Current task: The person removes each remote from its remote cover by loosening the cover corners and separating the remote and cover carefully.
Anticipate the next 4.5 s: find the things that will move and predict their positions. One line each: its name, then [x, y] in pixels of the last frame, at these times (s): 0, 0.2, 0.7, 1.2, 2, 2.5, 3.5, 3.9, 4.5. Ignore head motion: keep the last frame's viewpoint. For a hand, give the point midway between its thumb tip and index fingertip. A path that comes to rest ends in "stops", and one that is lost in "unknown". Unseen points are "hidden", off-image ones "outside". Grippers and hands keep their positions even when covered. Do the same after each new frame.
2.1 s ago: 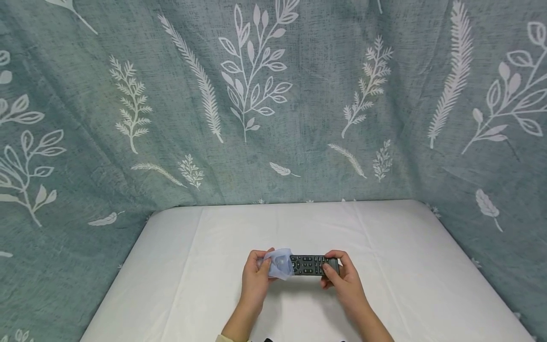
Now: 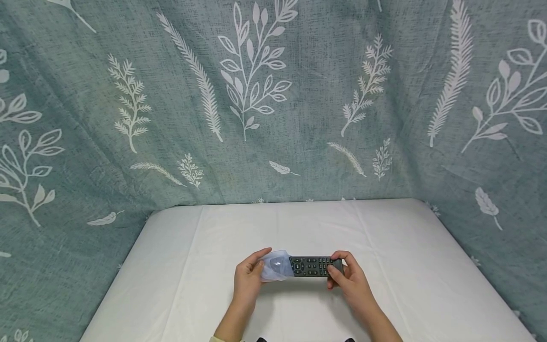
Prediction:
black remote control: [307, 267] [307, 266] [305, 265] [306, 264] [308, 263] [309, 264] [312, 266] [313, 266] [331, 257]
translucent pale blue remote cover: [276, 266] [275, 265] [272, 264] [269, 264] [268, 263] [266, 264] [265, 266] [264, 266] [252, 261]
left hand: [273, 253] [273, 253] [270, 252] [268, 252] [266, 251] [265, 251] [264, 252] [262, 253] [251, 249]
right hand: [333, 258] [333, 258] [331, 257] [331, 256] [334, 256] [335, 257] [338, 258] [339, 259] [358, 252]

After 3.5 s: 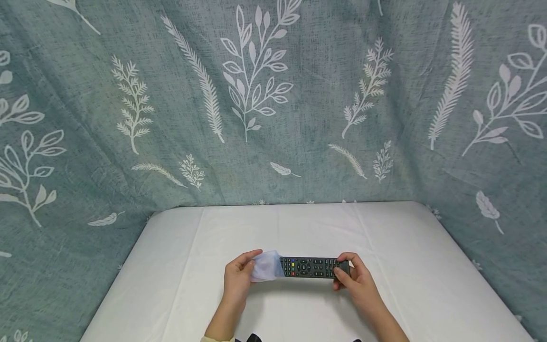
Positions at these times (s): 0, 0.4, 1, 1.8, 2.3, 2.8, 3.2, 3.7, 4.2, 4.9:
black remote control: [313, 268] [313, 268] [331, 259] [330, 261] [329, 258] [329, 261] [329, 262] [328, 263] [323, 270] [323, 271]
translucent pale blue remote cover: [266, 267] [264, 267] [252, 262] [254, 263] [259, 267] [270, 277] [272, 279] [270, 276] stops
left hand: [264, 254] [262, 254] [252, 251] [254, 250] [259, 254] [269, 260] stops
right hand: [339, 260] [340, 261] [359, 254] [355, 257] [354, 258] [353, 260] [356, 261] [353, 267] [345, 284] [340, 292]

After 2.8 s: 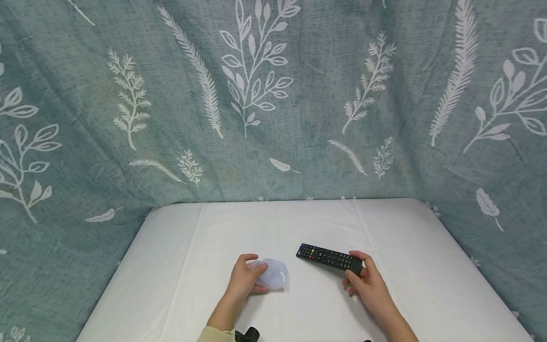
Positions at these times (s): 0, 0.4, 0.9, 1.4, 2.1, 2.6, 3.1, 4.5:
black remote control: [329, 258] [329, 259] [328, 261] [323, 268] stops
right hand: [352, 257] [355, 258] [352, 264] [344, 281] [339, 289] [337, 288] [335, 264] [319, 267]

